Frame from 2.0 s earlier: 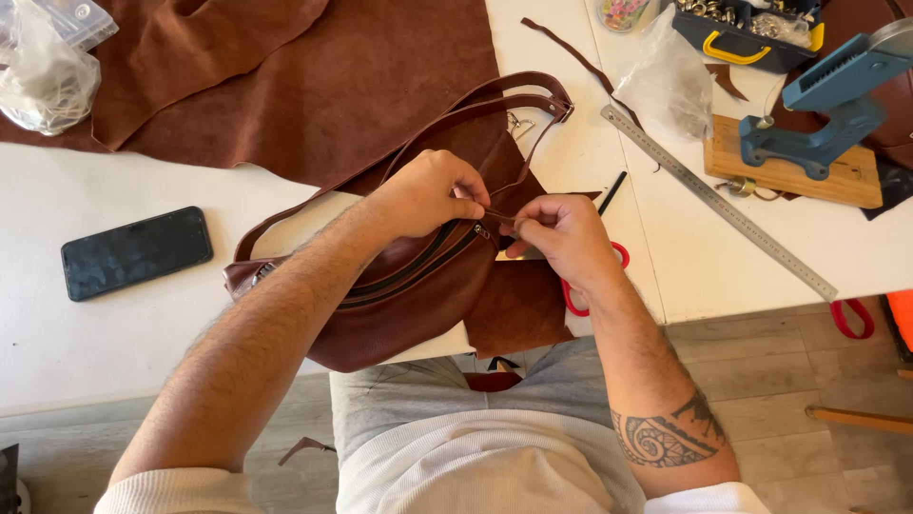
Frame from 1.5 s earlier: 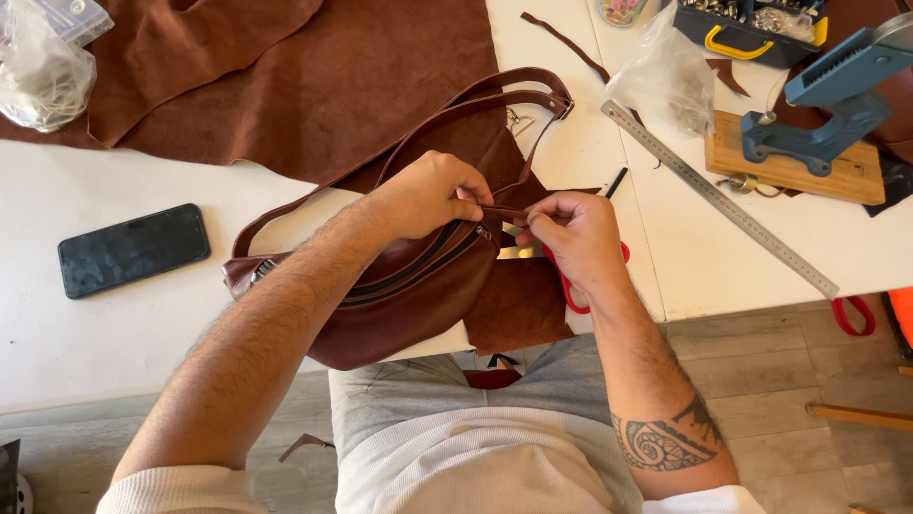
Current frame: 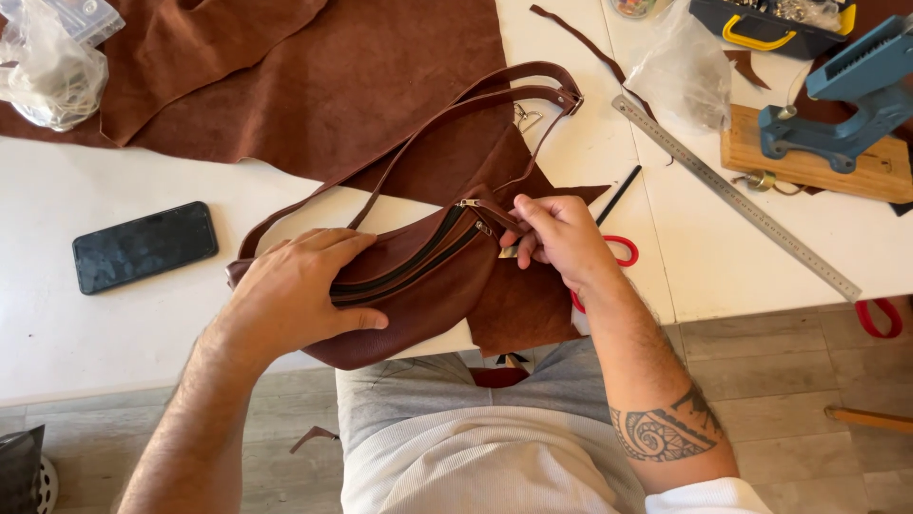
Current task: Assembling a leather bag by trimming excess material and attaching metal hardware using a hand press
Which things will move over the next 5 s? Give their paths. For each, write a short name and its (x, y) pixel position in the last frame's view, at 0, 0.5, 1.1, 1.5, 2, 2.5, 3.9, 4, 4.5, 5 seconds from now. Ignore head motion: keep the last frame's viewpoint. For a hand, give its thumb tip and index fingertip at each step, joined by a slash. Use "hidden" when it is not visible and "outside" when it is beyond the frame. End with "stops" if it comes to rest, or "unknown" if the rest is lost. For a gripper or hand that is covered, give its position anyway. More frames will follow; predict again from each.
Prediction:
brown leather waist bag: (382, 286) (368, 279) (351, 285) (366, 283) (365, 287) (368, 291) stops
short leather zipper-pull strip: (496, 213) (472, 202) (472, 202) (476, 196) (481, 209) (490, 226) (479, 235) stops
left hand: (382, 326)/(372, 241) (359, 305)/(348, 221) (484, 418)/(449, 423) (450, 198)/(455, 191) (454, 210)/(472, 194) (458, 221)/(474, 211) stops
right hand: (517, 200)/(502, 220) (512, 249)/(508, 243) (501, 368)/(504, 371) (486, 212)/(486, 178) (502, 209)/(502, 211) (515, 234)/(512, 239) (484, 242)/(492, 240) (487, 238)/(493, 234) (485, 227)/(483, 211) (487, 229)/(491, 235)

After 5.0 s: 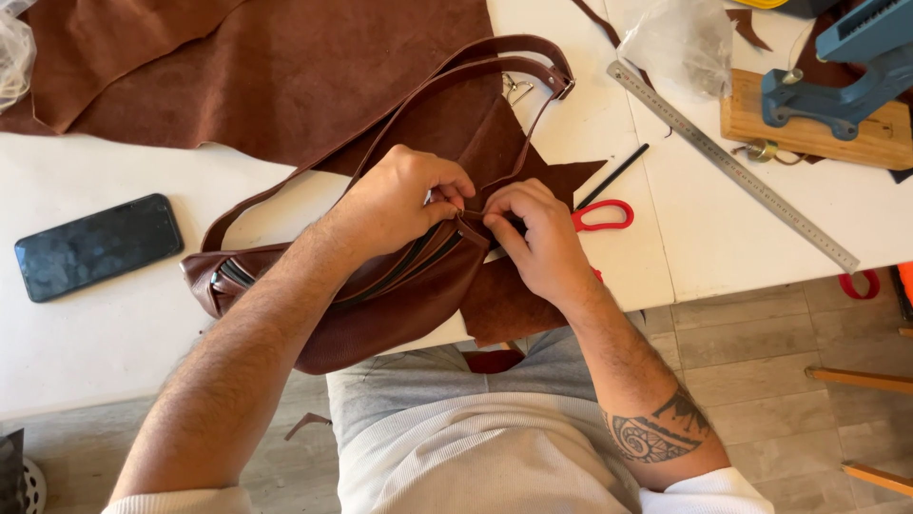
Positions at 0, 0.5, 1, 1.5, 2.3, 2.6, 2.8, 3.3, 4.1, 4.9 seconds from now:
short leather zipper-pull strip: (474, 213) (475, 217) (483, 217) (476, 218) (492, 227) (492, 224) (492, 223) (482, 215) (488, 205) (498, 175)
red-handled scissors: (576, 223) (576, 223) (576, 223) (576, 223) (576, 223) (576, 223) (576, 223) (576, 223) (576, 223) (578, 243)
left hand: (454, 212)/(467, 201) (456, 214)/(468, 204) (460, 215)/(475, 201) (453, 208)/(468, 199) (474, 220)/(473, 212) (474, 219)/(473, 212) (475, 219)/(472, 212) (466, 183)/(476, 176) (504, 219)/(502, 218) (494, 181)/(500, 184)
right hand: (484, 214)/(489, 220) (489, 223)/(487, 211) (484, 229)/(490, 213) (495, 219)/(492, 220) (501, 248)/(506, 224) (506, 242)/(507, 220) (503, 242)/(507, 218) (512, 230)/(511, 223) (551, 214)/(548, 209) (597, 279)/(588, 230)

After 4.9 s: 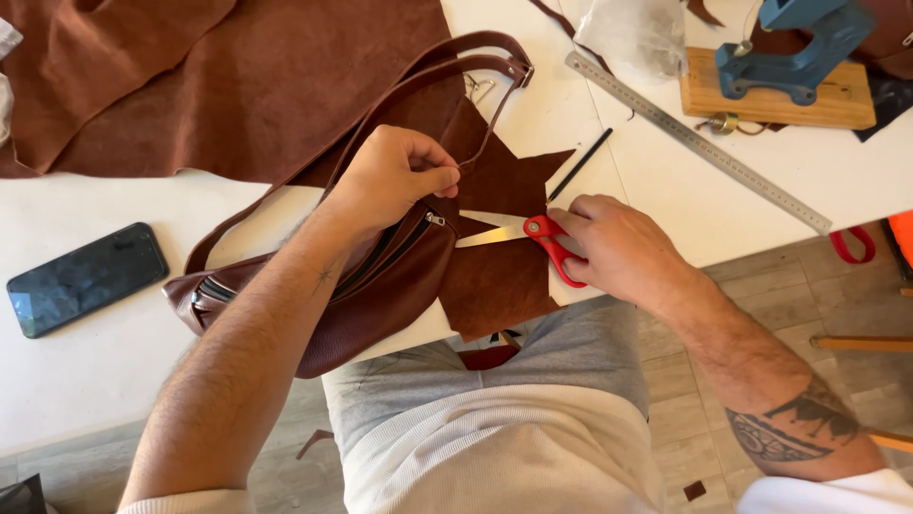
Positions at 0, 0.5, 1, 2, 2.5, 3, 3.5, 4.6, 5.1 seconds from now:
brown leather waist bag: (340, 291) (329, 291) (323, 289) (323, 294) (325, 294) (323, 294) (320, 291) (333, 290) (362, 288)
short leather zipper-pull strip: (456, 170) (447, 157) (446, 155) (453, 165) (452, 167) (446, 162) (448, 160) (443, 183) (460, 167)
red-handled scissors: (535, 227) (578, 218) (477, 202) (479, 200) (491, 208) (565, 176) (583, 191) stops
left hand: (452, 176)/(459, 178) (442, 165)/(450, 163) (441, 165)/(447, 164) (450, 174)/(454, 174) (451, 176)/(455, 174) (439, 168)/(447, 165) (445, 167)/(448, 157) (428, 198)/(431, 183) (438, 183)/(445, 186)
right hand: (568, 263)/(555, 216) (597, 297)/(594, 216) (485, 253)/(490, 214) (489, 243)/(497, 212) (501, 249)/(505, 222) (556, 222)/(576, 173) (605, 236)/(606, 202) (460, 182)/(460, 179) (493, 154)/(495, 151)

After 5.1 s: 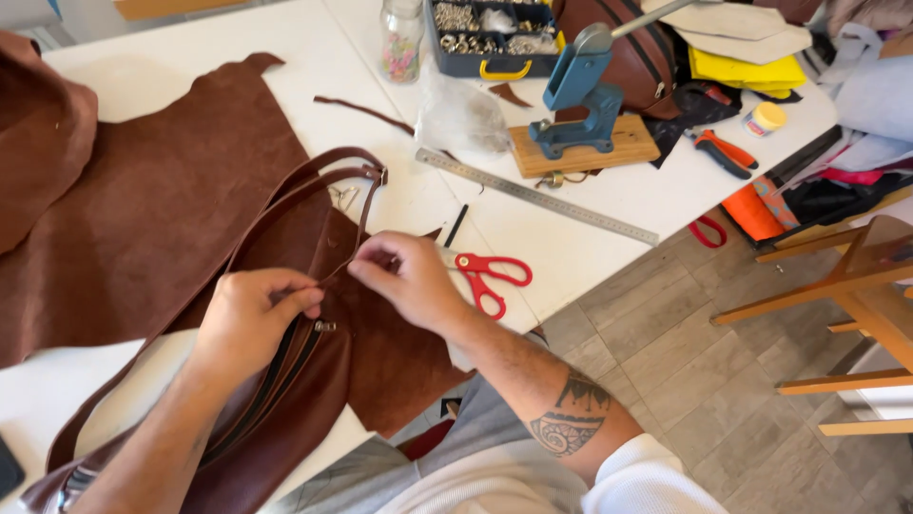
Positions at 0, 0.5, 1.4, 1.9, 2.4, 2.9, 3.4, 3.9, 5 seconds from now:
brown leather waist bag: (257, 421) (266, 389) (309, 322) (320, 323) (329, 323) (308, 313) (268, 340) (245, 375) (266, 374)
short leather zipper-pull strip: (331, 277) (310, 294) hidden hidden hidden hidden hidden (248, 330) (262, 341)
clear plastic bag: (462, 117) (429, 84) (256, 62) stops
glass jar of colorful clips: (401, 43) (401, 43) (398, 33) (293, 17) (302, 36) stops
compartment box of metal hardware: (494, 36) (494, 36) (494, 36) (494, 36) outside (477, 1) (468, 28) (430, 69) (415, 139)
left hand: (315, 295)/(322, 296) (305, 299)/(312, 301) (321, 322)/(319, 327) unknown
right hand: (355, 260)/(358, 255) (421, 137)/(437, 93) (389, 38)/outside (274, 38)/outside (497, 38)/(493, 55) (500, 56)/(495, 64) (487, 72)/(486, 82) (442, 114)/(442, 124) (422, 196)/(419, 214)

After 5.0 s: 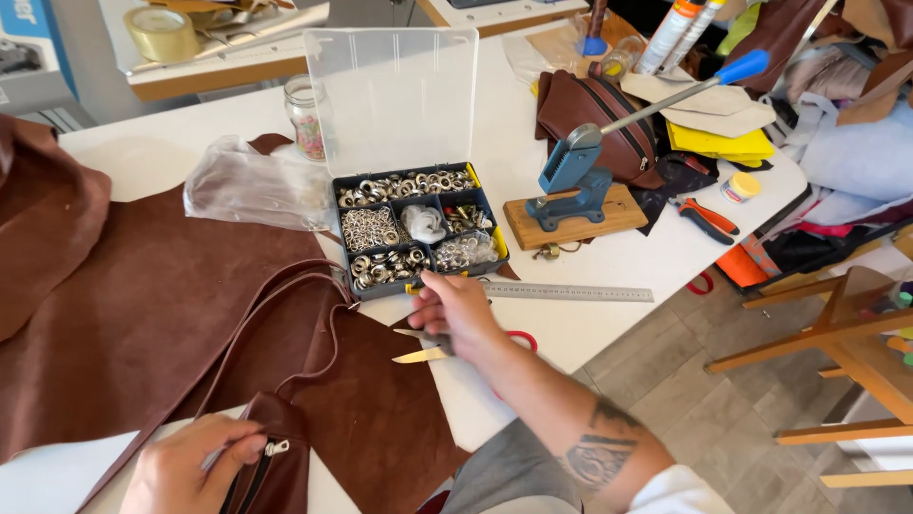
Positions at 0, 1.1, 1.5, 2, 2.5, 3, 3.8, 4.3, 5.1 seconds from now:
brown leather waist bag: (264, 468) (260, 460) (257, 469) (261, 463) (256, 474) outside outside outside outside
short leather zipper-pull strip: (261, 431) (257, 433) (249, 423) (250, 418) (268, 407) hidden hidden (309, 420) (310, 417)
left hand: (256, 440)/(262, 434) (255, 443)/(259, 436) (242, 432)/(249, 424) (243, 432)/(249, 423) (265, 422)/(267, 418) (287, 425)/(286, 421) (294, 426)/(296, 428) stops
right hand: (423, 274)/(420, 292) (476, 197)/(469, 205) (478, 212)/(471, 216) (470, 206)/(466, 203) (561, 206)/(561, 202) (544, 193)/(549, 195) (571, 201)/(593, 199) (572, 209)/(586, 203) (544, 194)/(546, 202)

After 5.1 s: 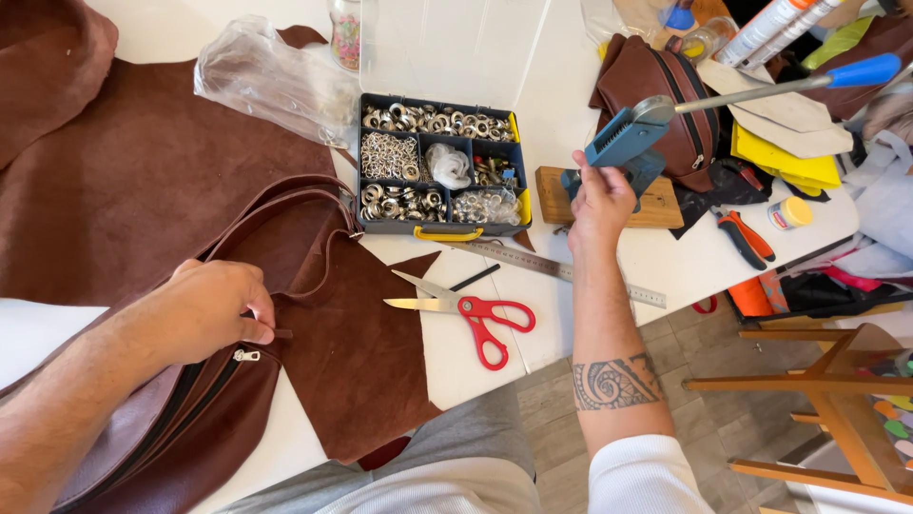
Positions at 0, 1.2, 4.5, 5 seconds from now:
right hand: (583, 161)/(583, 171) (576, 170)/(582, 166) (536, 158)/(519, 141) (596, 168)/(589, 164)

